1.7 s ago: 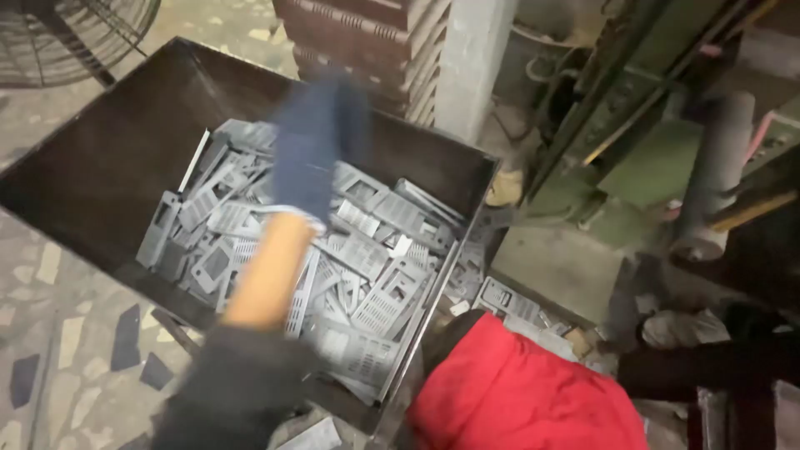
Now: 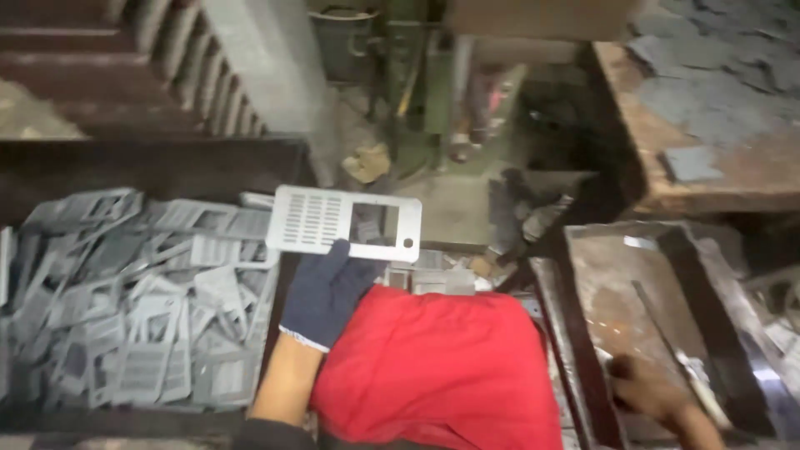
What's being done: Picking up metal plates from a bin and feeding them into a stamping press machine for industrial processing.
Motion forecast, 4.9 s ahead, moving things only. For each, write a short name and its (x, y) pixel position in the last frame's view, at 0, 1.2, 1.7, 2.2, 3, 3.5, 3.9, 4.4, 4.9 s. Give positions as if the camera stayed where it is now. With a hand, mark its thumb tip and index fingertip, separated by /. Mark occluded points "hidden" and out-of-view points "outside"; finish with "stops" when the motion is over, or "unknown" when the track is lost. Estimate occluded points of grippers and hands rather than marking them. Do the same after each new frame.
gray vented metal plate: (345, 224) (502, 240) (466, 238) (461, 231) (443, 211) stops
small metal hinge: hidden (623, 365) (565, 319) (485, 255) (475, 231) (484, 230) stops
left hand: (341, 246)/(348, 223) (498, 272)/(505, 243) (472, 273)/(473, 240) (461, 266)/(461, 242) (424, 243)/(437, 229) (433, 261)/(435, 240) (437, 265)/(443, 246) (436, 270)/(445, 253) (434, 267)/(445, 255)
right hand: (609, 382)/(605, 361) (632, 351)/(631, 346) (527, 251)/(528, 228) (503, 268)/(505, 243) (529, 262)/(522, 252) (542, 260)/(533, 246) stops

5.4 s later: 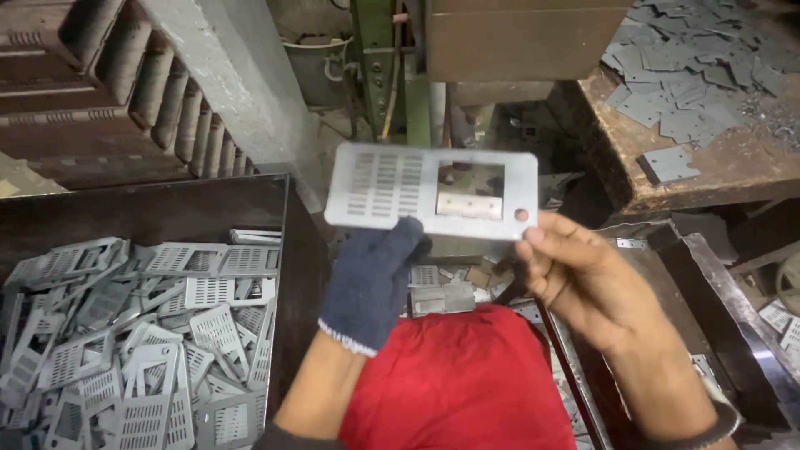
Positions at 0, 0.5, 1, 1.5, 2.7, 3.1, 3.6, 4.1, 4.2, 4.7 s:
gray vented metal plate: (432, 191) (433, 122) (447, 110) (444, 117) (447, 109) (450, 107) (459, 113) (463, 123) (466, 123) (453, 110)
small metal hinge: (469, 206) (467, 136) (479, 115) hidden (475, 124) (478, 122) (490, 126) (501, 128) (502, 126) (483, 127)
left hand: (408, 233)/(421, 224) (406, 154)/(414, 159) (427, 122)/(426, 132) (403, 142)/(407, 118) (380, 120)/(387, 119) (385, 116)/(385, 117) (401, 117)/(405, 117) (407, 114)/(407, 123) (405, 112)/(407, 118) (401, 104)/(403, 114)
right hand: (539, 235)/(528, 224) (535, 165)/(522, 150) (541, 140)/(529, 128) (538, 140)/(534, 135) (535, 140)/(533, 138) (534, 140)/(534, 135) (547, 145)/(550, 146) (554, 145)/(553, 146) (555, 147)/(552, 146) (537, 152)/(539, 150)

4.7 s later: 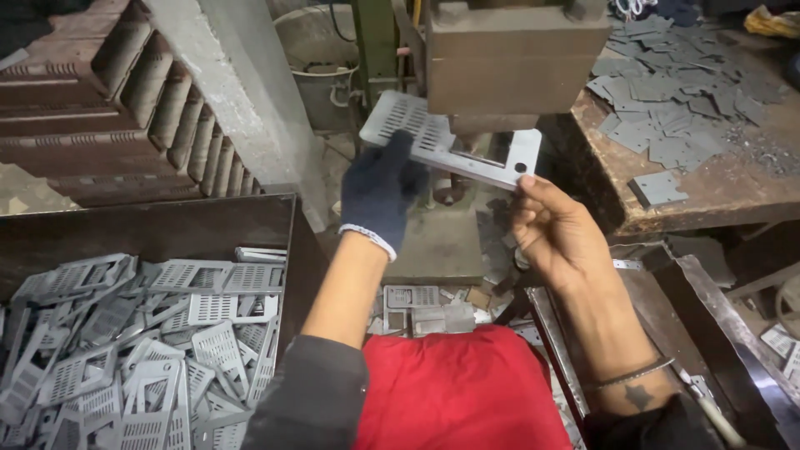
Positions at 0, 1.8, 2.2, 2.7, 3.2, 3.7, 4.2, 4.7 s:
gray vented metal plate: (450, 143) (384, 397) (443, 271) (447, 272) (460, 271) (460, 267) (490, 265) (483, 167)
small metal hinge: (478, 159) hidden hidden (424, 288) (432, 280) (432, 277) (439, 230) (447, 173)
small square metal cover: (659, 188) (642, 183) (453, 287) (448, 295) (453, 292) (453, 289) (478, 287) (476, 187)
left hand: (401, 137)/(403, 146) (331, 393)/(342, 374) (415, 316)/(421, 294) (420, 311)/(425, 283) (422, 305)/(432, 284) (419, 300)/(427, 282) (443, 296)/(452, 273) (434, 202)/(443, 189)
right hand: (529, 182)/(531, 180) (628, 204)/(678, 177) (467, 314)/(500, 254) (463, 332)/(483, 270) (483, 282)/(480, 271) (485, 283)/(484, 271) (514, 281)/(516, 270) (519, 170)/(514, 162)

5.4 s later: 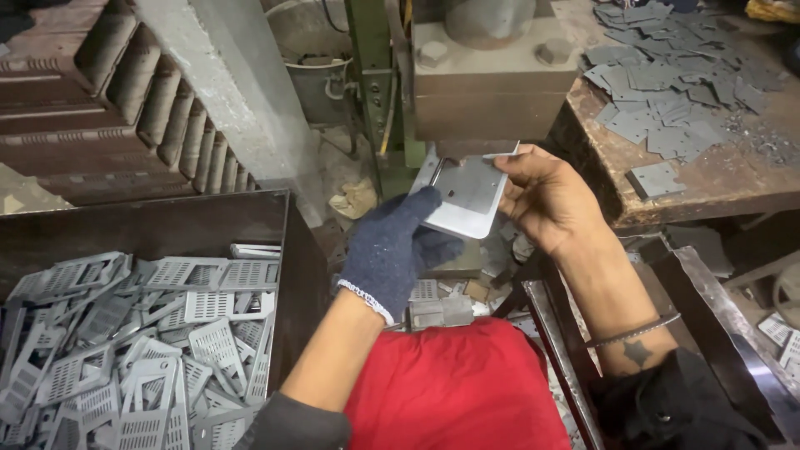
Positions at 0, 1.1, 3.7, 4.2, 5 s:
gray vented metal plate: (470, 169) (476, 153) hidden hidden hidden
small metal hinge: (436, 172) (447, 156) hidden hidden hidden
small square metal cover: (468, 183) (481, 159) hidden hidden hidden
gray vented metal plate: hidden hidden (70, 338) (264, 280) (368, 304)
left hand: (427, 195)/(437, 195) (442, 184)/(439, 168) (84, 348)/(92, 325) (284, 310)/(288, 280) (376, 330)/(381, 298)
right hand: (507, 160)/(506, 150) (519, 138)/(517, 130) unknown

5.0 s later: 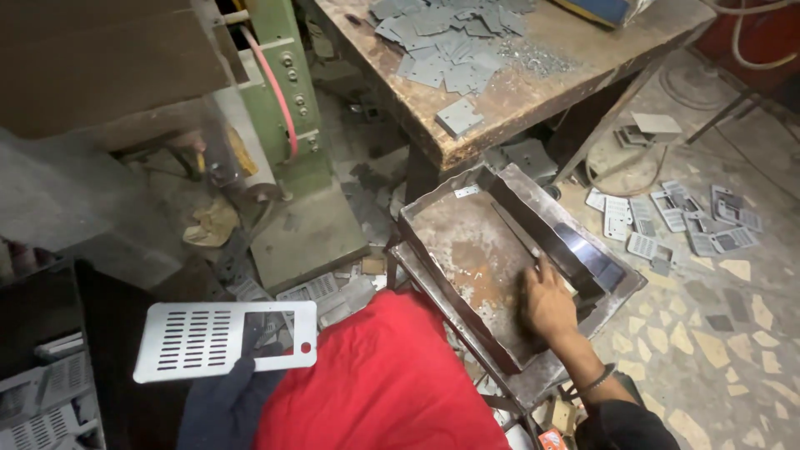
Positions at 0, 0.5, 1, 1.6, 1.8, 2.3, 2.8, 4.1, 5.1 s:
gray vented metal plate: (226, 340) (241, 347) (260, 338) (275, 325) (276, 315) (251, 306) (247, 302) (211, 284) (195, 147)
small metal hinge: hidden hidden (474, 271) (414, 262) (387, 258) (279, 326) (276, 333) (254, 297) (237, 154)
left hand: (244, 363)/(242, 326) (255, 373)/(251, 339) (272, 365)/(260, 331) (284, 362)/(282, 328) (285, 351)/(283, 315) (272, 345)/(277, 323) (266, 340)/(267, 320) (207, 324)/(214, 305) (175, 170)/(192, 159)
right hand: (533, 290)/(531, 269) (517, 287)/(549, 266) (498, 264)/(505, 248) (470, 267)/(476, 256) (400, 270)/(406, 263) (300, 333)/(292, 324) (300, 340)/(293, 333) (306, 305)/(302, 303) (288, 165)/(294, 170)

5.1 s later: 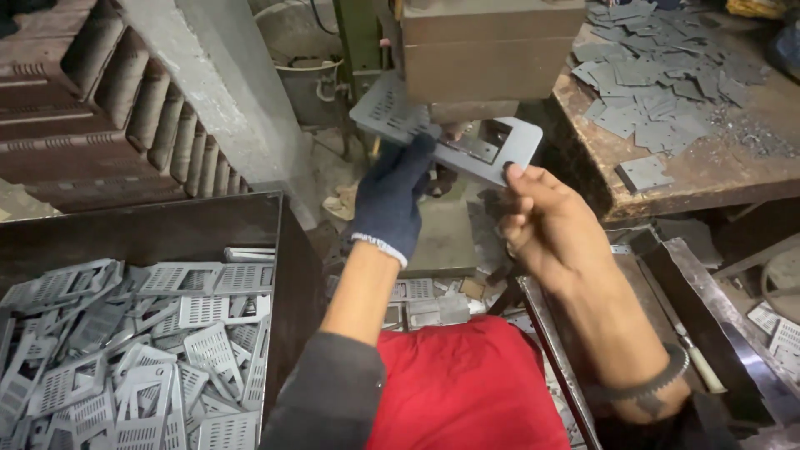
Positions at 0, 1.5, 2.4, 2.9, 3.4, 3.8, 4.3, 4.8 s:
gray vented metal plate: (446, 134) (469, 151) (432, 147) (470, 167) (393, 326) (416, 299) (451, 260) (469, 266)
small metal hinge: (472, 149) (480, 159) hidden hidden hidden hidden (426, 275) (440, 273)
small square metal cover: (644, 172) (644, 172) (644, 172) (644, 172) (646, 176) (605, 171) (452, 279) (463, 285)
left hand: (422, 147)/(430, 143) (413, 139)/(418, 138) (381, 128)/(388, 113) (415, 151)/(408, 118) (332, 304)/(329, 279) unknown
right hand: (518, 170)/(520, 176) (523, 178)/(528, 182) (487, 168)/(485, 174) (610, 194)/(617, 197) (631, 192)/(682, 173) (600, 190)/(647, 171) (458, 310)/(477, 253) (496, 269)/(495, 263)

